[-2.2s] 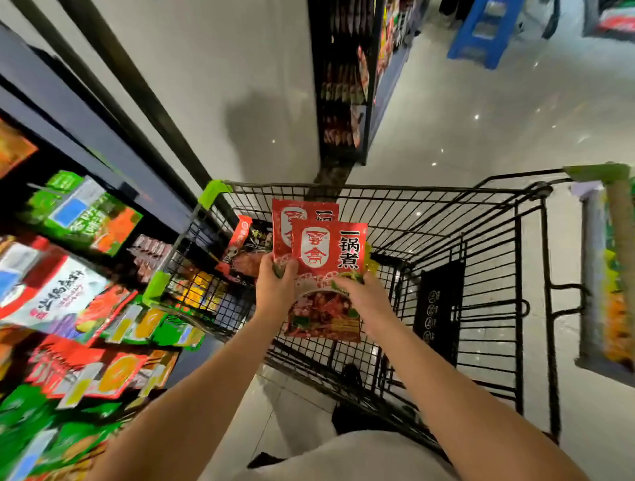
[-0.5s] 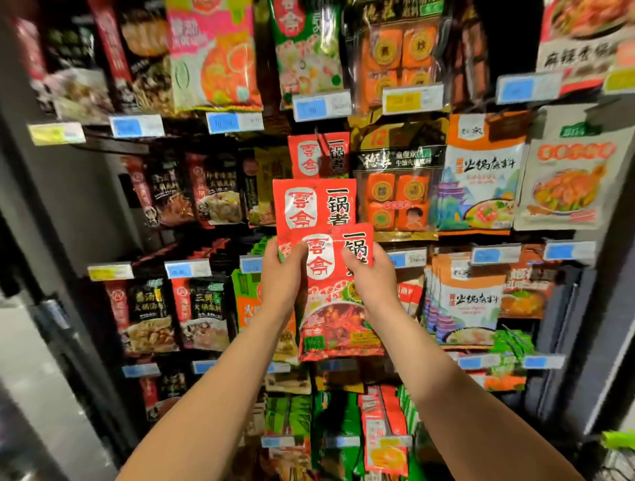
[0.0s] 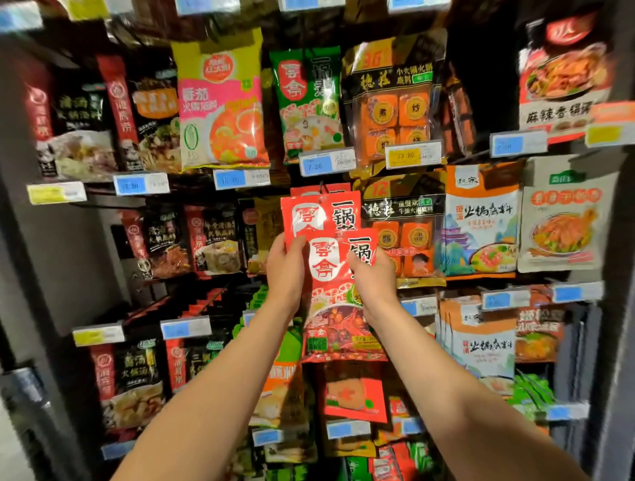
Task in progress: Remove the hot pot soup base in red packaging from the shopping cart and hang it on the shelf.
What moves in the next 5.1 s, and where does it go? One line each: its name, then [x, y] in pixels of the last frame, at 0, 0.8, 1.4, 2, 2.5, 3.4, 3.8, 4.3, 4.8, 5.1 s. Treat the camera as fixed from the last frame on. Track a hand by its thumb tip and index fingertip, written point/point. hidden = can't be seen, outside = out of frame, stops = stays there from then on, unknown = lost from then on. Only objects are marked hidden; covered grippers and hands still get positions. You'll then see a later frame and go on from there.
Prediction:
red soup base packet: [319, 233] [323, 206] [324, 200] [321, 198] [320, 200] hidden hidden hidden hidden hidden
red soup base packet: [339, 296] [345, 272] [346, 267] [350, 261] [347, 261] [334, 239] [333, 242] [330, 236] [334, 235] [327, 234]
left hand: [302, 235]/[305, 233] [310, 194]/[315, 205] [315, 191]/[318, 205] [302, 194]/[314, 211] [304, 208]/[293, 209] [298, 194]/[309, 206] [299, 195]/[310, 212] [311, 233]/[308, 244] [312, 254]/[303, 243] [329, 305]/[335, 293]
right hand: [350, 250]/[351, 243] [346, 226]/[351, 225] [346, 219]/[354, 216] [355, 214]/[375, 211] [354, 216]/[354, 216] [350, 214]/[357, 211] [351, 218]/[349, 218] [349, 247]/[355, 237] [349, 252]/[357, 241] [385, 300]/[383, 294]

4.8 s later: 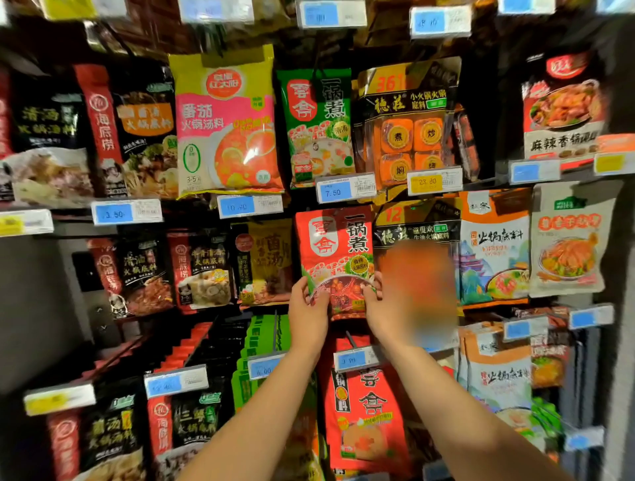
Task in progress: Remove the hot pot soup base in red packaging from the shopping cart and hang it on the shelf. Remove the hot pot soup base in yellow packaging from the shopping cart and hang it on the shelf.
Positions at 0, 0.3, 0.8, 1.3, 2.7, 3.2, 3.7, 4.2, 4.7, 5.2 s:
left hand: [326, 289]/[314, 276] [353, 349]/[358, 335] outside outside outside outside outside outside outside outside
right hand: [366, 285]/[372, 272] [411, 339]/[407, 331] outside outside outside outside outside outside outside outside

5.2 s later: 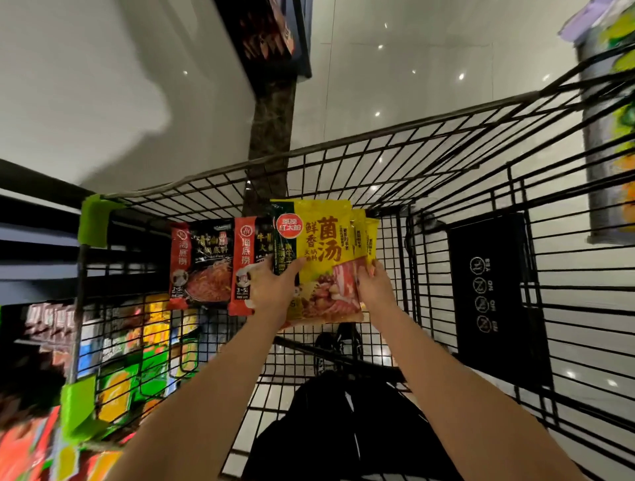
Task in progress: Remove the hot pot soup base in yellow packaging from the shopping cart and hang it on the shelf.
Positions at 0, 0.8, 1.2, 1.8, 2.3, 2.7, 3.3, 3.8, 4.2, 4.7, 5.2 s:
yellow mushroom soup base packets: [316, 263] [289, 269] [266, 294] [226, 400] outside hidden hidden hidden hidden hidden hidden
yellow mushroom soup base packet: hidden [345, 249] [331, 261] [286, 365] outside hidden hidden hidden hidden hidden hidden
left hand: [306, 251]/[279, 253] [283, 266]/[254, 262] [262, 280]/[231, 279] [196, 372]/[200, 357] outside unknown
right hand: [358, 261]/[354, 258] [365, 265]/[361, 266] [369, 254]/[365, 250] [296, 349]/[320, 330] outside unknown

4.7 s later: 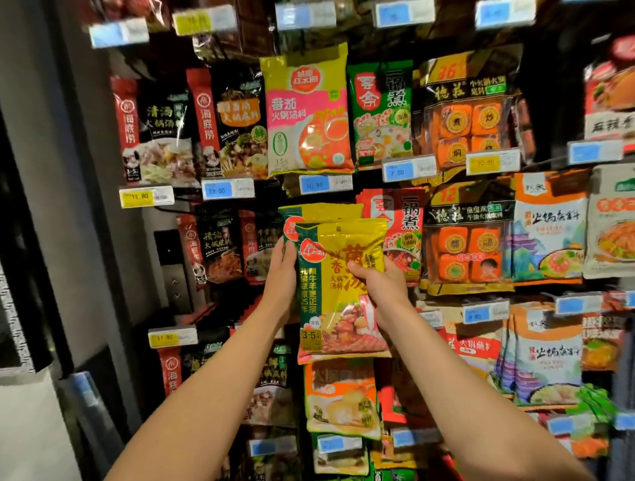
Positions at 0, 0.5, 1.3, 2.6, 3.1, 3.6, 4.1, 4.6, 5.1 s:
yellow mushroom soup base packets: [313, 248] [318, 230] [318, 224] [312, 233] [310, 232] [312, 223] [317, 216] [315, 216] hidden
yellow mushroom soup base packet: [342, 290] [342, 277] [345, 273] [342, 267] [340, 267] [343, 267] [344, 263] [342, 262] [332, 258]
left hand: [295, 238]/[293, 239] [313, 209]/[303, 213] [317, 198]/[287, 206] [313, 236]/[313, 237] [293, 222]/[290, 221] [300, 201]/[284, 206] [305, 192]/[306, 204] [303, 202]/[296, 208] [284, 204]/[282, 204]
right hand: [344, 264]/[352, 254] [349, 248]/[367, 235] [344, 248]/[356, 237] [348, 244]/[356, 235] [348, 245]/[366, 238] [343, 240]/[361, 231] [352, 239]/[356, 226] [343, 233]/[358, 221] [342, 230]/[351, 222]

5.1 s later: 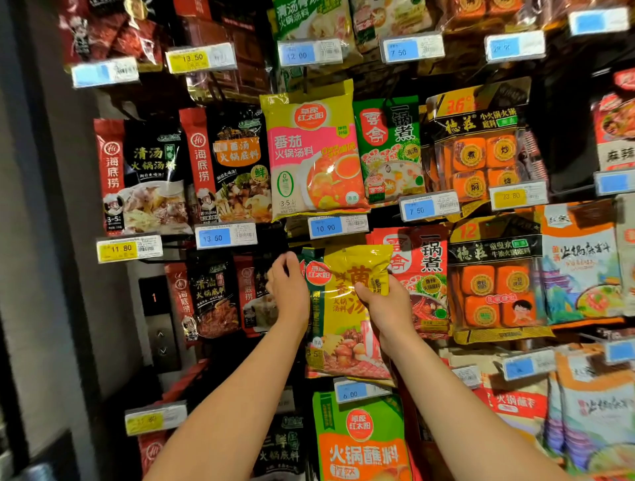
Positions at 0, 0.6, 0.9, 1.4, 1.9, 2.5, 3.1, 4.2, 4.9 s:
yellow mushroom soup base packet: [346, 312] [336, 323] [336, 310] [337, 306] [336, 296] [330, 286] [327, 286] hidden hidden
left hand: [290, 252]/[285, 251] [317, 243]/[301, 257] [313, 249]/[306, 255] [310, 240]/[307, 256] [319, 302]/[298, 295] [318, 293]/[305, 289] [312, 309]/[294, 299] outside outside
right hand: [356, 279]/[365, 269] [339, 283]/[351, 277] [367, 292]/[373, 275] [367, 285]/[363, 278] [370, 301]/[372, 290] [348, 297]/[361, 284] [336, 308]/[352, 293] outside unknown

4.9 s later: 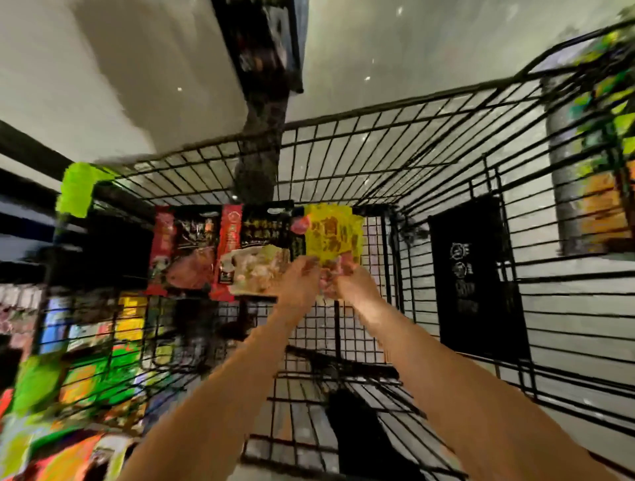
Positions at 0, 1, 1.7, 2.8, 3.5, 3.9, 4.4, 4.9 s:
yellow mushroom soup base packets: [327, 248] [321, 260] [309, 258] [316, 262] [325, 248] [310, 254] [269, 260] [173, 328]
yellow mushroom soup base packet: hidden hidden [352, 250] hidden [353, 250] [347, 252] [322, 257] [230, 332]
left hand: [316, 266]/[320, 262] [310, 254]/[290, 256] [297, 256]/[282, 255] [289, 252]/[268, 250] [322, 252]/[294, 234] [307, 258]/[279, 240] [271, 262]/[248, 251] [99, 348]/[147, 314]
right hand: [336, 273]/[325, 272] [343, 272]/[338, 268] [336, 264]/[335, 265] [343, 273]/[346, 264] [337, 267]/[345, 264] [343, 271]/[348, 266] [344, 264]/[345, 265] [239, 373]/[233, 326]

